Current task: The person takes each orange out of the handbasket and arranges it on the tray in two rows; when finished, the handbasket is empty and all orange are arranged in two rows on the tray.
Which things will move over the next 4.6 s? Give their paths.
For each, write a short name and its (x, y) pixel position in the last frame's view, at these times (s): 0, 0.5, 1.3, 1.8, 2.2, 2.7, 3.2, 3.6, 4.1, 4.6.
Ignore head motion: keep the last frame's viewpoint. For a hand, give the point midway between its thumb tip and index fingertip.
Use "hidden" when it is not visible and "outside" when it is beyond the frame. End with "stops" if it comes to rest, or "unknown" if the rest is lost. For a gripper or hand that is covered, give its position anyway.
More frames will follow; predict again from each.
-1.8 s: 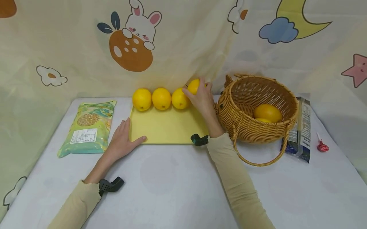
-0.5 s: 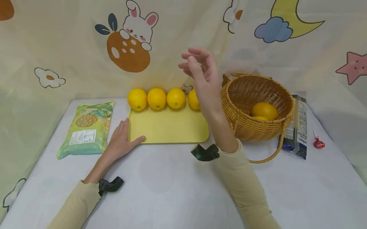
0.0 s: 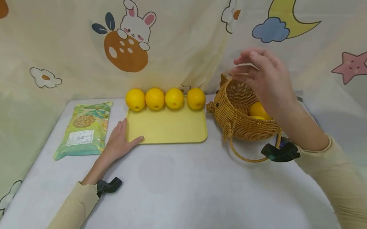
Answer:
orange: hidden hidden hidden hidden hidden (235, 104) (251, 79) (232, 82) (203, 93) (181, 99)
right hand: (245, 54) (232, 85) (227, 108) (225, 110) (225, 107) (228, 101) (249, 74) (238, 70) (208, 84) (182, 96)

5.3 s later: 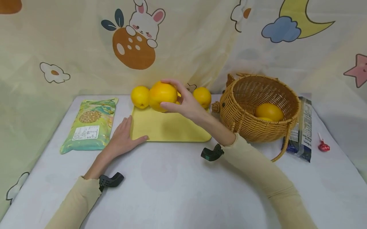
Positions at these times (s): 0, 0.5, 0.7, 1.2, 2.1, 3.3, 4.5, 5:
orange: (163, 97) (146, 102) (145, 106) (143, 114) (140, 115) stops
right hand: (162, 92) (143, 98) (141, 104) (140, 114) (142, 111) (221, 118) (254, 98) (252, 103)

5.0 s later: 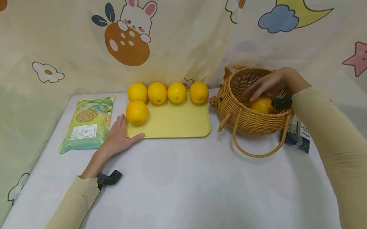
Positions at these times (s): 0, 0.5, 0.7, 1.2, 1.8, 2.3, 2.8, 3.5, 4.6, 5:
orange: (263, 106) (260, 104) (256, 103) (253, 98) (252, 91) (240, 74) (182, 93) (159, 90) (156, 99) (158, 105)
right hand: (250, 97) (251, 101) (249, 95) (247, 93) (248, 87) (242, 68) (185, 85) (166, 84) (158, 93) (159, 101)

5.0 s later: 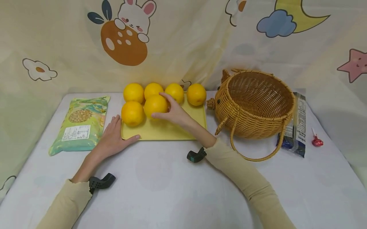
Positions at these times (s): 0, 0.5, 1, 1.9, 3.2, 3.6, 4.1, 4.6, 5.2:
orange: (156, 107) (156, 111) (169, 117) stops
orange: hidden hidden hidden hidden hidden hidden hidden (238, 104) (235, 93)
right hand: (156, 102) (157, 108) (158, 98) (195, 65) (241, 80) (233, 100) (229, 110) (231, 102) (239, 85)

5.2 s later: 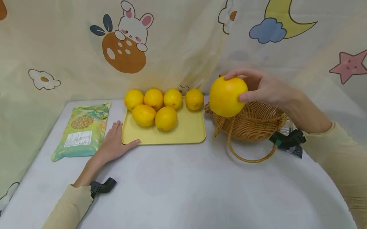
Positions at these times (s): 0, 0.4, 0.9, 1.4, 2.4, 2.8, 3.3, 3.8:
orange: (144, 115) (144, 115) (144, 115) (140, 116) (130, 121) stops
orange: (166, 119) (166, 119) (166, 119) (163, 115) (153, 119) stops
orange: (228, 96) (190, 113) (181, 118) (182, 116) (173, 116) (171, 116) (171, 117) hidden
right hand: (232, 89) (189, 101) (179, 108) (183, 105) (173, 114) stops

